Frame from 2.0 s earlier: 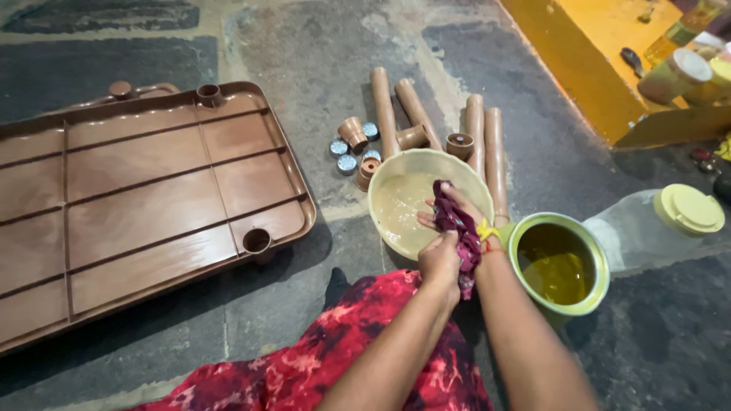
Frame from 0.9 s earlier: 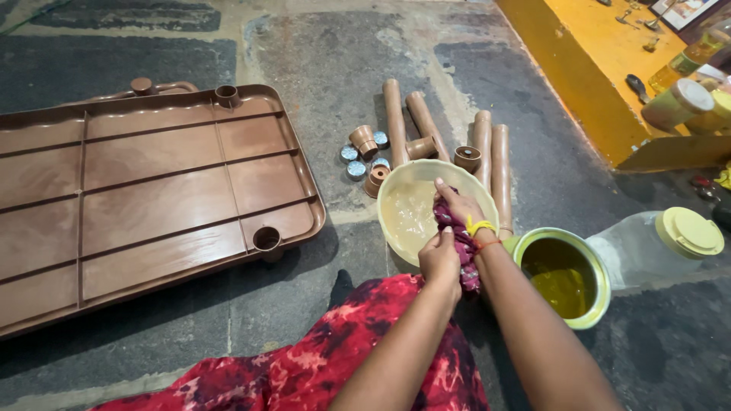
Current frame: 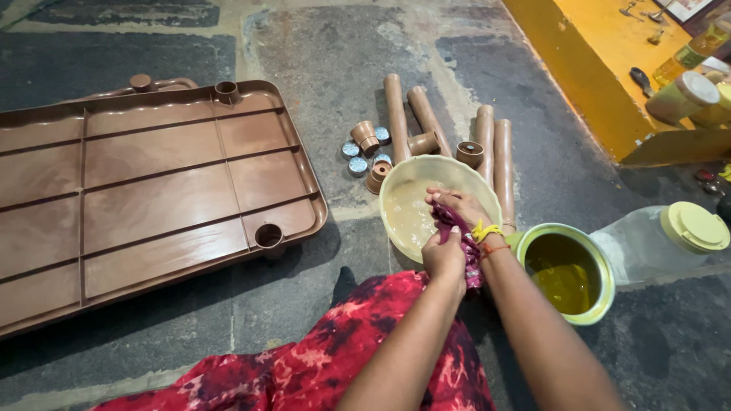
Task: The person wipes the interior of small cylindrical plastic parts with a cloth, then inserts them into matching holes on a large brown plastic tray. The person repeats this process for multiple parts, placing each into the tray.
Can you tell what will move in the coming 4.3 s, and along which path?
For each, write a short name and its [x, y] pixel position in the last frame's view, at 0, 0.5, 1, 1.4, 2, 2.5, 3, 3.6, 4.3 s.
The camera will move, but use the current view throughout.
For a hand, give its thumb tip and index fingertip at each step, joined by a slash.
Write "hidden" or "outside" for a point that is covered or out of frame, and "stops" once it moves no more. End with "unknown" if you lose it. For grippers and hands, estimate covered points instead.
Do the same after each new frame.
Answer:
maroon cloth: [459, 237] [452, 234] [450, 238] [444, 239] [443, 241] [430, 247] [321, 294] [343, 284] [370, 190]
left hand: [456, 227]/[462, 230] [449, 225]/[456, 228] [443, 225]/[447, 222] [439, 226]/[444, 222] [440, 225]/[447, 222] [390, 260]/[397, 252] [307, 367]/[279, 374] [310, 235]/[293, 241] [371, 143]/[360, 136]
right hand: [437, 197]/[429, 192] [446, 181]/[443, 194] [420, 202]/[417, 195] [432, 183]/[431, 197] [441, 183]/[434, 195] [439, 181]/[417, 163] [312, 227]/[309, 208] [346, 203]/[354, 197] [390, 157]/[392, 161]

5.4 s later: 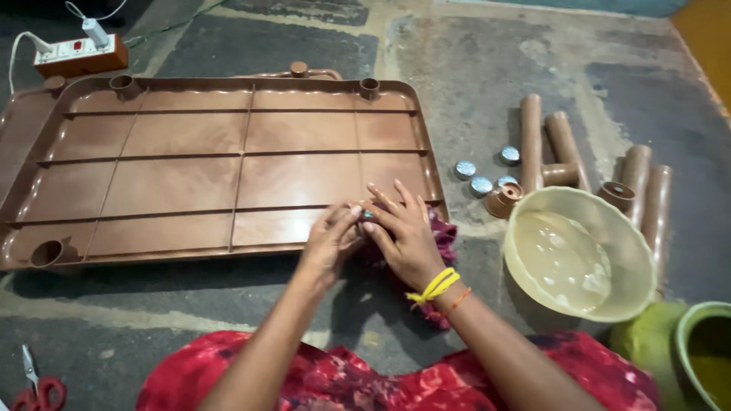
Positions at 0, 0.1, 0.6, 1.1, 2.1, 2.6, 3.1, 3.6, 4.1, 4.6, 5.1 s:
maroon cloth: [434, 257] [420, 273] [401, 264] [400, 266] [405, 273] [406, 266] [409, 235] [392, 262] [388, 245] [395, 232] [377, 238]
short brown plastic cup-shaped part: hidden hidden [359, 202] [364, 205] [377, 217] [374, 214] [349, 202] [341, 204] [352, 203] [343, 178] [340, 191]
left hand: [355, 213]/[350, 202] [369, 216]/[370, 206] [370, 206]/[369, 195] [369, 211]/[353, 187] [373, 217]/[366, 201] [349, 215]/[353, 205] [322, 199]/[343, 189] [321, 197]/[338, 191] [332, 200]/[352, 196] [324, 185]/[356, 185] [325, 191]/[350, 189]
right hand: [371, 229]/[366, 205] [373, 215]/[371, 201] [379, 209]/[371, 195] [390, 199]/[376, 192] [383, 194]/[381, 203] [391, 192]/[387, 195] [411, 186]/[414, 174] [363, 223]/[360, 215] [379, 197]/[378, 190] [416, 177]/[418, 170] [384, 201]/[383, 186]

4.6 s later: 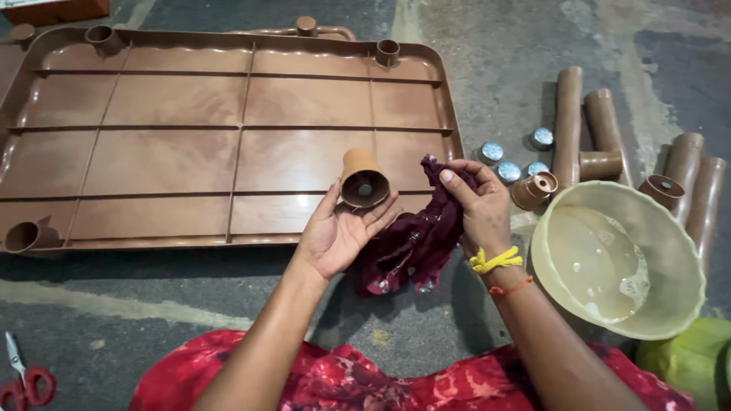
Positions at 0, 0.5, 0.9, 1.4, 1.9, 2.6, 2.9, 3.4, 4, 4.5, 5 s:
maroon cloth: [417, 237] [397, 248] [386, 262] [385, 260] [392, 262] [377, 267] [388, 255] [389, 248] [391, 254] [380, 262] [377, 256]
short brown plastic cup-shaped part: [363, 179] [359, 193] [361, 193] [367, 199] [363, 202] [363, 194] [364, 193] [359, 193] [368, 196] [362, 204] [346, 196]
left hand: [336, 179]/[374, 179] [336, 185]/[365, 183] [345, 186]/[365, 189] [361, 195]/[370, 192] [341, 194]/[366, 193] [338, 188]/[365, 187] [341, 189]/[368, 190] [349, 192]/[370, 190] [377, 203]/[354, 185] [377, 212]/[356, 187] [353, 193]/[350, 189]
right hand: [446, 175]/[449, 166] [409, 203]/[408, 185] [392, 220]/[384, 202] [395, 211]/[401, 202] [383, 219]/[386, 208] [379, 227]/[370, 218] [382, 219]/[378, 199] [402, 201]/[413, 177] [396, 207]/[397, 193] [399, 214]/[388, 184] [390, 229]/[367, 192]

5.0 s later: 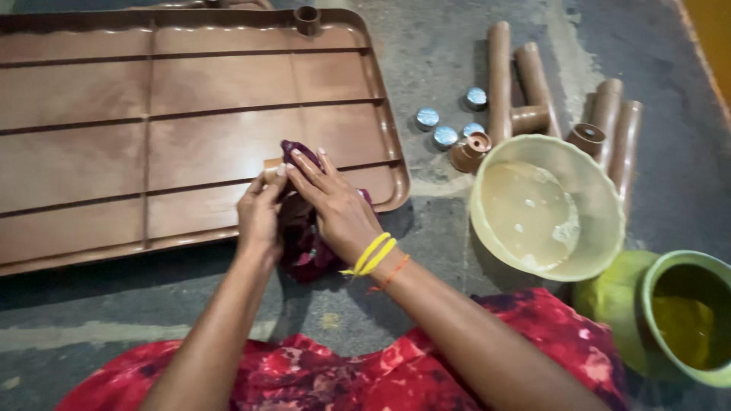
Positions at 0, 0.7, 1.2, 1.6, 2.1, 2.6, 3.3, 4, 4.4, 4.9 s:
maroon cloth: [311, 234] [332, 242] [341, 237] [328, 232] [331, 222] [318, 241] [308, 240] [321, 234] [327, 229] [330, 226]
short brown plastic cup-shaped part: [278, 174] [298, 187] [287, 180] [286, 170] [269, 170] [292, 181] [290, 178] [293, 187] [301, 183] [318, 171]
left hand: [282, 170]/[282, 167] [287, 174]/[309, 173] [268, 164]/[289, 162] [274, 167]/[270, 146] [236, 166]/[261, 155] [266, 159]/[292, 166] [257, 165]/[282, 157] [285, 171]/[294, 167] [294, 174]/[293, 161] [303, 184]/[292, 144]
right hand: [323, 204]/[290, 167] [325, 186]/[320, 166] [331, 183]/[327, 157] [322, 185]/[316, 175] [336, 177]/[322, 160] [326, 200]/[314, 176] [317, 207]/[298, 187] [332, 192]/[309, 170] [337, 180]/[324, 165] [353, 172]/[344, 155]

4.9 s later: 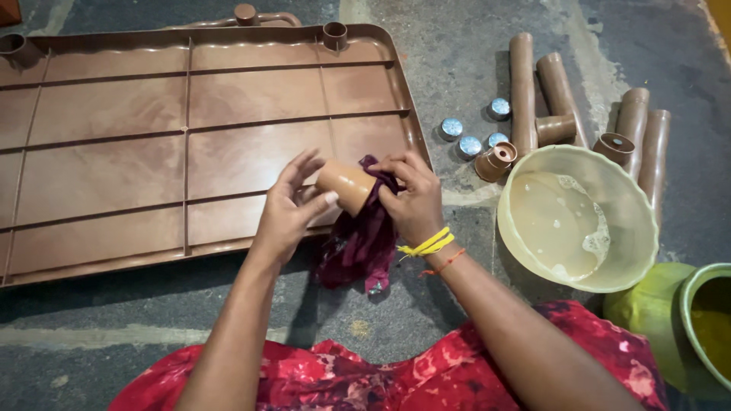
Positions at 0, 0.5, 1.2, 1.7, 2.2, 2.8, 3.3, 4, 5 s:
maroon cloth: [360, 240] [350, 249] [350, 253] [347, 255] [347, 273] [366, 301] stops
short brown plastic cup-shaped part: [346, 186] [327, 192] [325, 200] [334, 206] [296, 185] [339, 203] [378, 205] [366, 208] [368, 212]
left hand: [332, 198]/[321, 159] [320, 184]/[314, 167] [323, 185]/[333, 180] [335, 214]/[329, 179] [307, 188]/[290, 162] [323, 190]/[334, 186] [344, 242]/[340, 223] [339, 230]/[344, 224] [349, 234]/[346, 228]
right hand: [380, 187]/[373, 170] [358, 209]/[341, 190] [356, 205]/[342, 188] [351, 200]/[344, 185] [342, 244]/[329, 243] [354, 253]/[359, 185] [393, 221]/[382, 182] [369, 221]/[353, 186] [358, 227]/[359, 193]

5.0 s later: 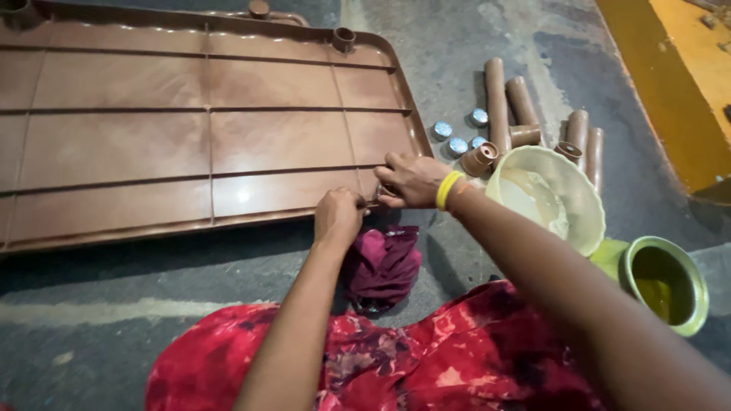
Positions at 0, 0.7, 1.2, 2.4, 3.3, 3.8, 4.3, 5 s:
left hand: [368, 209]/[365, 204] [369, 206]/[363, 200] [372, 208]/[364, 203] [411, 186]/[401, 175] [403, 204]/[403, 176] [407, 189]/[383, 169] [408, 201]/[386, 160] [406, 213]/[389, 168]
right hand: [381, 200]/[381, 172] [383, 198]/[382, 171] [378, 195]/[379, 169] [416, 187]/[416, 176] [414, 186]/[416, 174] [412, 188]/[415, 176] [411, 186]/[416, 175] [416, 175]/[415, 174]

